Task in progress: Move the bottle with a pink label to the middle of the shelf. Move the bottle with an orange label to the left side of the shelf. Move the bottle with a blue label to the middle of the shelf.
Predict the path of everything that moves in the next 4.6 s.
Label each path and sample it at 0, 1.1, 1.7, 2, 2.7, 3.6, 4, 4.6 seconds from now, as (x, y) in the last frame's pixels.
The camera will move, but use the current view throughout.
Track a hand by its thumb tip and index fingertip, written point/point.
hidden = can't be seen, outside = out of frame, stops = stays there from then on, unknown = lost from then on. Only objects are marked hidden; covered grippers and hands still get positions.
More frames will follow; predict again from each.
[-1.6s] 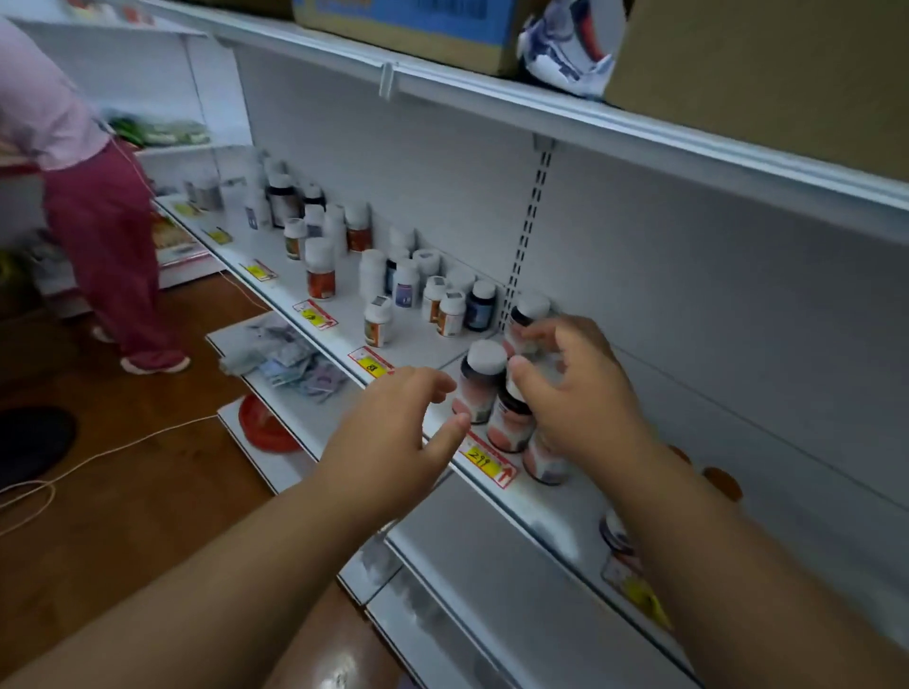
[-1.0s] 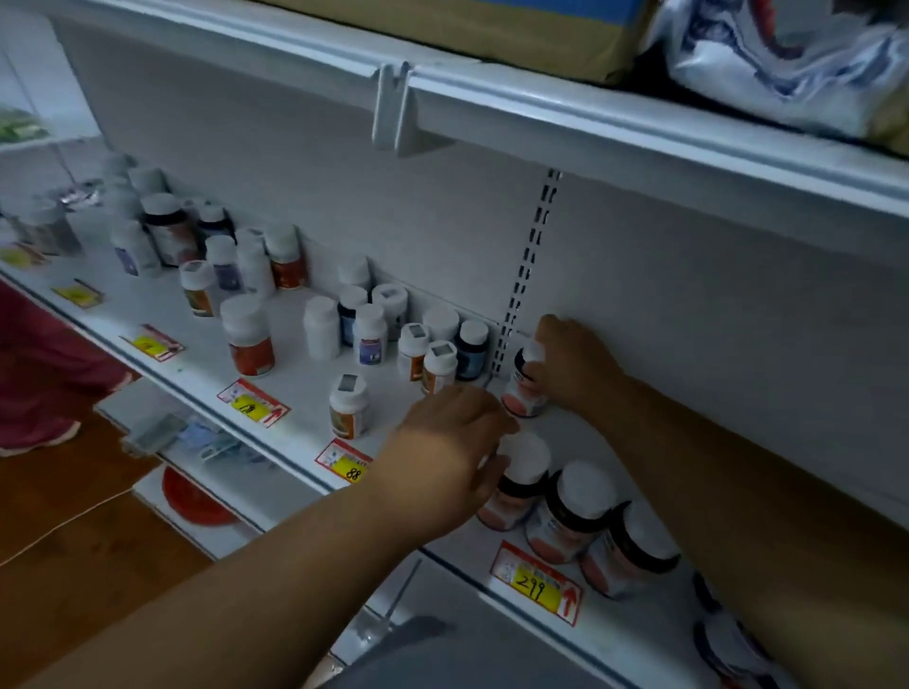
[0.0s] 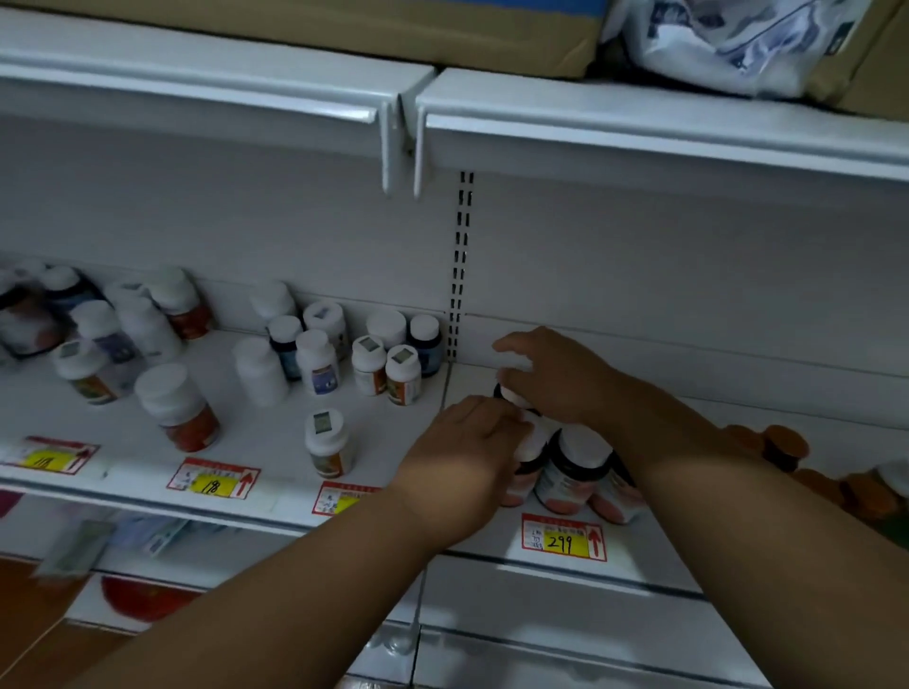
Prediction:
dark bottle with pink label and white cap: (514, 389) (487, 388) (487, 388) (487, 388) (487, 388) (487, 388) (487, 388) hidden
small white bottle with orange label: (403, 375) (359, 436) (341, 431) (341, 431) (359, 432) (361, 441) stops
small white bottle with orange label: (371, 365) (371, 365) (365, 357) (364, 361) (404, 449) stops
dark bottle with blue label: (425, 345) (425, 345) (425, 345) (425, 345) (425, 345) (408, 350) (278, 375) outside
left hand: (505, 455)/(517, 425) (342, 457)/(341, 414) (340, 450)/(344, 385) (358, 451)/(360, 403) (364, 447)/(373, 404) (339, 384)/(332, 345) (261, 389)/(266, 358) outside
right hand: (494, 368)/(492, 339) (353, 439)/(358, 402) (349, 349)/(358, 323) (360, 363)/(355, 334) (386, 450)/(403, 411) (414, 325)/(423, 317) (253, 333)/(256, 322) outside

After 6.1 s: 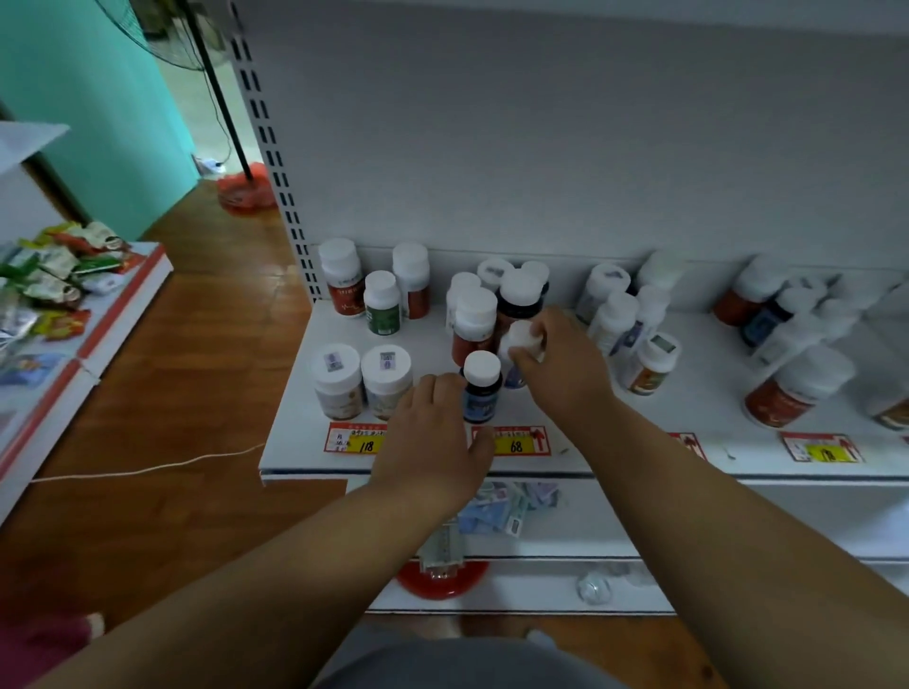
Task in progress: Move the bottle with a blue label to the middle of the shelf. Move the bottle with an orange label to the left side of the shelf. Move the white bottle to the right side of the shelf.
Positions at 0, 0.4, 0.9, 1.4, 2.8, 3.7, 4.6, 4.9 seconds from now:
white bottle with blue-purple label: (518, 352) (598, 403) (628, 394) (628, 395) (644, 393) stops
small white bottle with orange label: (650, 364) (651, 363) (652, 363) (652, 362) outside (878, 353) (885, 358) (885, 358)
white jar with gold-striped label: (849, 300) (849, 300) (849, 300) (849, 300) (849, 300) (849, 300) outside outside
left hand: (490, 421)/(466, 374) (596, 452)/(565, 383) (613, 434)/(601, 424) (633, 422)/(600, 383) outside outside outside outside
right hand: (516, 349)/(535, 335) (612, 368)/(628, 370) (627, 392)/(640, 367) (686, 333)/(672, 320) outside (903, 360)/(883, 340) outside outside

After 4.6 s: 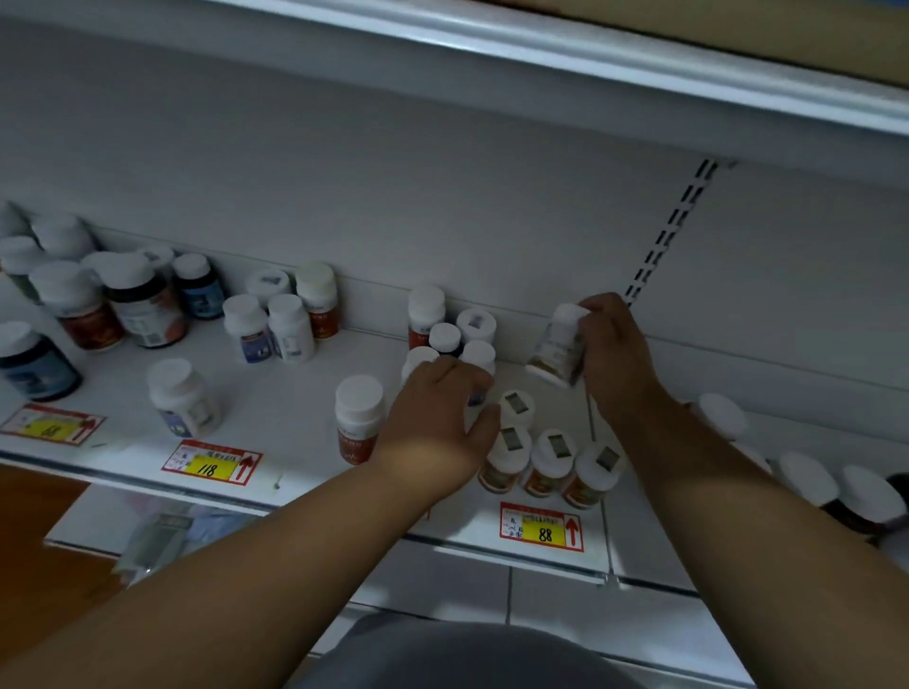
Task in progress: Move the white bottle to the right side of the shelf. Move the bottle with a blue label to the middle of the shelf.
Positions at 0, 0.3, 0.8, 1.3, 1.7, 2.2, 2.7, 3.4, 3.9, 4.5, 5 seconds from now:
white jar with gold-striped label: (560, 345) (554, 376) (354, 457) outside outside outside outside stops
left hand: (491, 405)/(487, 387) (499, 395)/(511, 406) (316, 482)/(331, 458) outside outside outside outside outside (253, 450)/(281, 392) (392, 397)/(409, 354) (425, 374)/(419, 330)
right hand: (582, 319)/(573, 322) (577, 341)/(556, 340) (349, 416)/(326, 411) outside outside outside outside outside (309, 405)/(316, 402) (467, 367)/(483, 336) (476, 307)/(499, 324)

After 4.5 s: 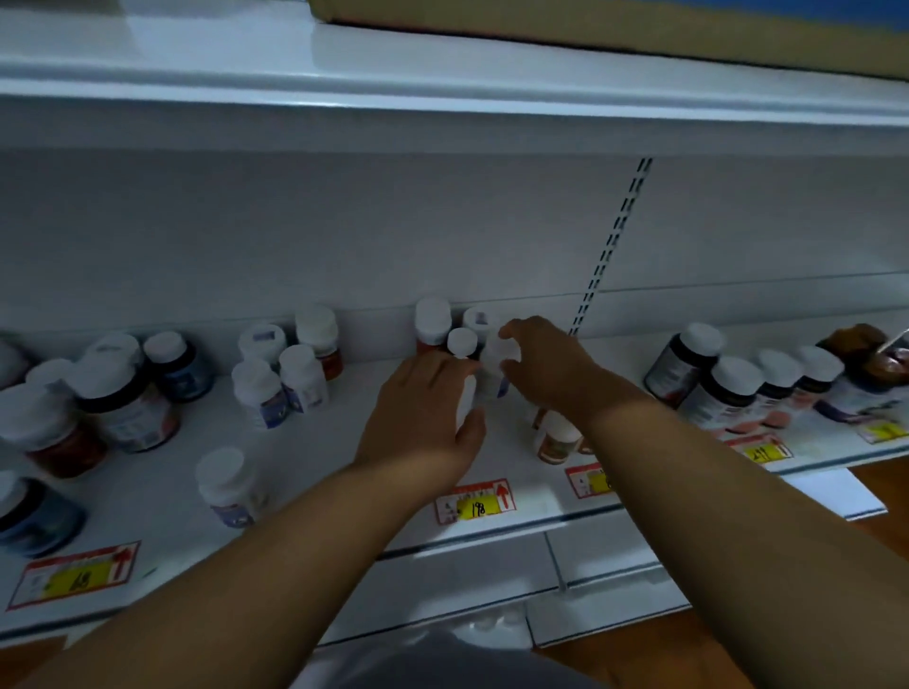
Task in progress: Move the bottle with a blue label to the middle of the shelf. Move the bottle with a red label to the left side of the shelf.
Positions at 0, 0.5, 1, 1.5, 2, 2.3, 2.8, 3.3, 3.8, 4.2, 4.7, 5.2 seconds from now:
white bottle with blue-purple label: (497, 364) (510, 349) (439, 389) (295, 468) (286, 476) stops
white bottle with blue-purple label: (448, 383) (448, 383) (448, 383) (448, 383) (448, 383) (448, 383) (454, 382) (470, 360) (349, 372) (322, 441) (319, 476) hidden
left hand: (477, 410)/(470, 366) (497, 379)/(471, 342) (477, 402)/(432, 386) (255, 516)/(244, 443) (241, 489)/(248, 424) (285, 480)/(253, 405) (450, 435)/(425, 372) (480, 407)/(432, 351) (341, 396)/(353, 368) (290, 505)/(284, 434) (290, 482)/(280, 413) (368, 432)/(337, 372)
right hand: (504, 361)/(504, 329) (514, 305)/(530, 315) (434, 357)/(426, 345) (271, 466)/(279, 441) (266, 481)/(279, 425) (298, 421)/(299, 384) (464, 396)/(448, 367) (461, 305)/(505, 327) (348, 340)/(356, 322) (312, 415)/(323, 381) (302, 465)/(311, 423) (435, 328)/(444, 311)

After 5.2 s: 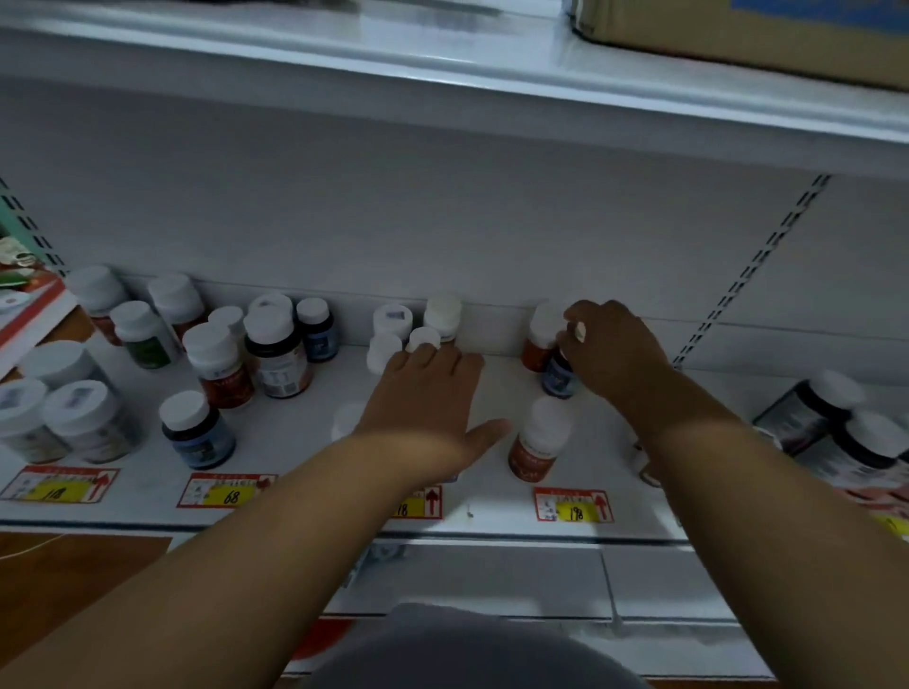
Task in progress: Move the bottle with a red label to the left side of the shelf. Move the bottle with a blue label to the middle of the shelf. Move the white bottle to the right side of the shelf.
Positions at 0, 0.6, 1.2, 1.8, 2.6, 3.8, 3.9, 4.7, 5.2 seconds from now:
dark bottle with blue label: (564, 365) (544, 332) (259, 402) (241, 434) stops
white bottle with red label: (543, 335) (543, 335) (543, 335) (543, 335) hidden (587, 433) (585, 437) (604, 440) (604, 440)
white jar with blue logo: (591, 340) (591, 340) (591, 340) (591, 340) (591, 340) (591, 340) (591, 340) (583, 350) (631, 342)
left hand: (507, 416)/(476, 356) (539, 365)/(486, 323) (269, 431)/(237, 370) (223, 463)/(224, 403) (440, 403)/(433, 344) (552, 455)/(554, 400) (551, 456)/(554, 402) (614, 384)/(570, 348) (638, 387)/(585, 347)
right hand: (563, 332)/(570, 317) (555, 307)/(556, 290) (249, 397)/(249, 369) (230, 423)/(234, 403) (461, 352)/(462, 336) (587, 433)/(575, 379) (585, 441)/(573, 386) (579, 350)/(586, 326) (642, 289)/(623, 304)

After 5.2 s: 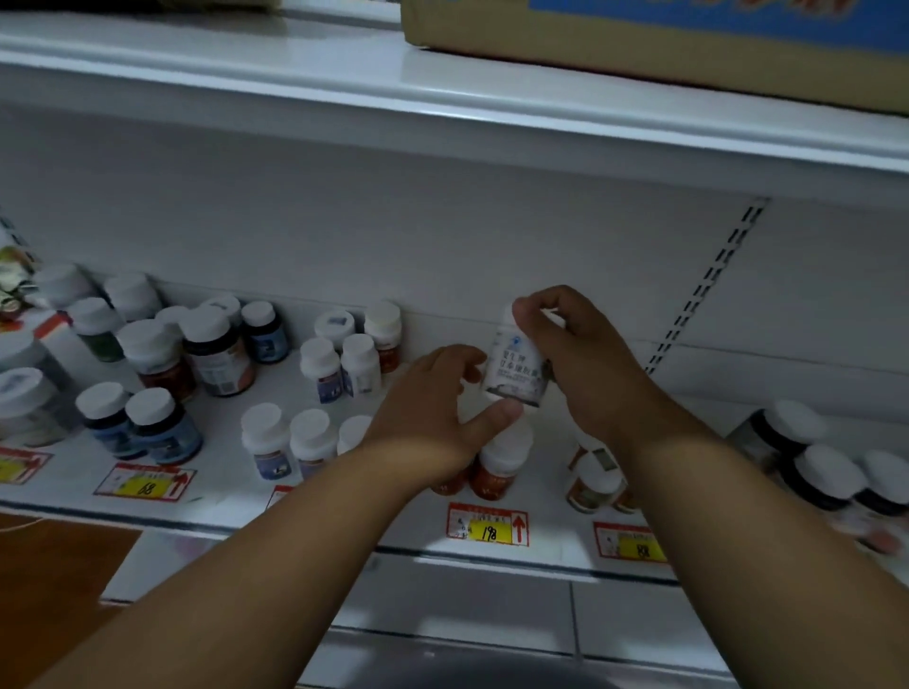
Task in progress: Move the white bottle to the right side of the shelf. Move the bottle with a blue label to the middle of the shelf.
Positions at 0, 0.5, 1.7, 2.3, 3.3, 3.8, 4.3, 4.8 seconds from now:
white jar with blue logo: (518, 355) (547, 474) outside outside outside outside outside hidden
left hand: (517, 402)/(489, 359) (528, 520)/(532, 464) outside outside outside outside outside outside
right hand: (518, 300)/(518, 316) (571, 441)/(565, 412) outside outside outside outside outside outside

